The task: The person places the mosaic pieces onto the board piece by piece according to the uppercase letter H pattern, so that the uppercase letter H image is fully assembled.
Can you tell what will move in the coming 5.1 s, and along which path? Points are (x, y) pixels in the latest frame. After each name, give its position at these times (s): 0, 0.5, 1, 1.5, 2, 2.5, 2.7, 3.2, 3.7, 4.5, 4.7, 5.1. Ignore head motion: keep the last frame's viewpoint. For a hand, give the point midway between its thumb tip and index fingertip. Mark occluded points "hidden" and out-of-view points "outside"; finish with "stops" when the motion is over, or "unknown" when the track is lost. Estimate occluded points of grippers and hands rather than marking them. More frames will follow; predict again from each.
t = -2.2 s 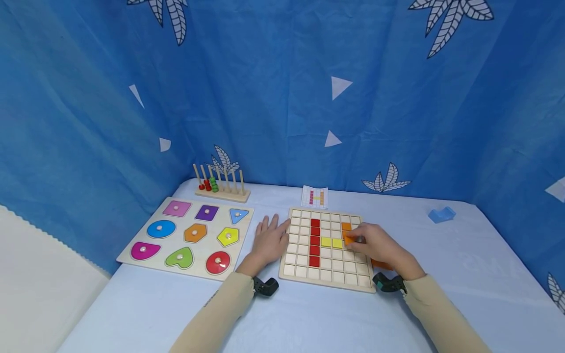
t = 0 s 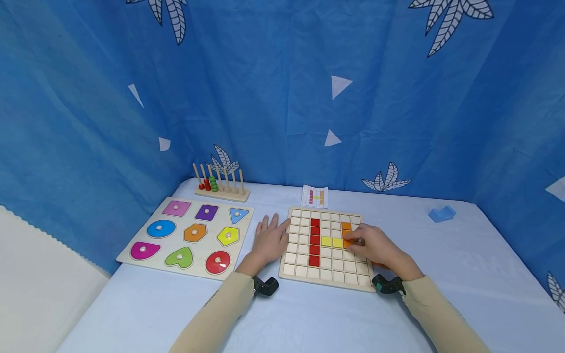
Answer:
right hand: (346, 246) (348, 246) (348, 247) (349, 246) (365, 248) (379, 258) (381, 263) stops

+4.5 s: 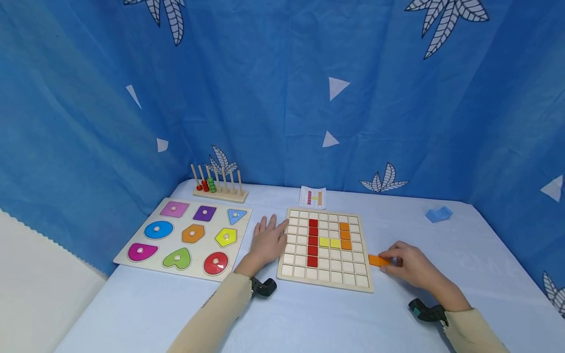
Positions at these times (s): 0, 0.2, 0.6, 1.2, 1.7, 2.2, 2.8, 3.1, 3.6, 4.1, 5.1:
orange square mosaic tile: (384, 262) (384, 262) (384, 262) (387, 260) (387, 260) (388, 261) (386, 259) (379, 255) (365, 252) (352, 251) (347, 254)
right hand: (381, 267) (382, 267) (382, 267) (384, 264) (385, 266) (386, 267) (384, 264) (377, 260) (362, 256) (350, 255) (345, 258)

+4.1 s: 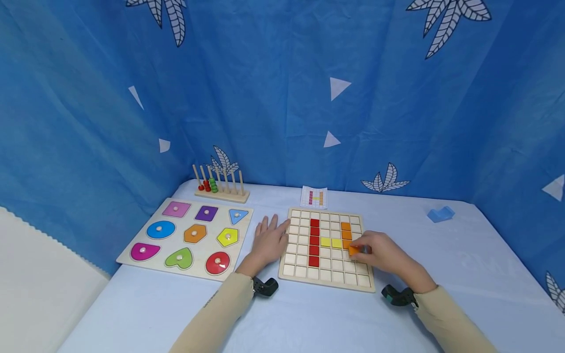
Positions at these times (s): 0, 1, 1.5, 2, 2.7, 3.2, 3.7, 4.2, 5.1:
right hand: (351, 255) (346, 258) (349, 258) (354, 258) (374, 262) stops

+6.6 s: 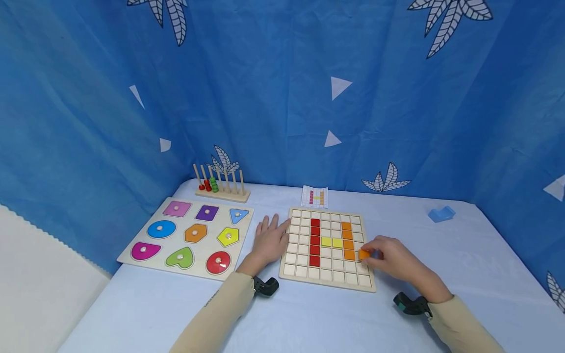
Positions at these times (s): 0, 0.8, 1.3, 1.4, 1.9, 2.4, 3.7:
orange square mosaic tile: (365, 255) (352, 259) (351, 263) (351, 264) (350, 265) (350, 265) hidden
right hand: (361, 260) (350, 264) (349, 269) stops

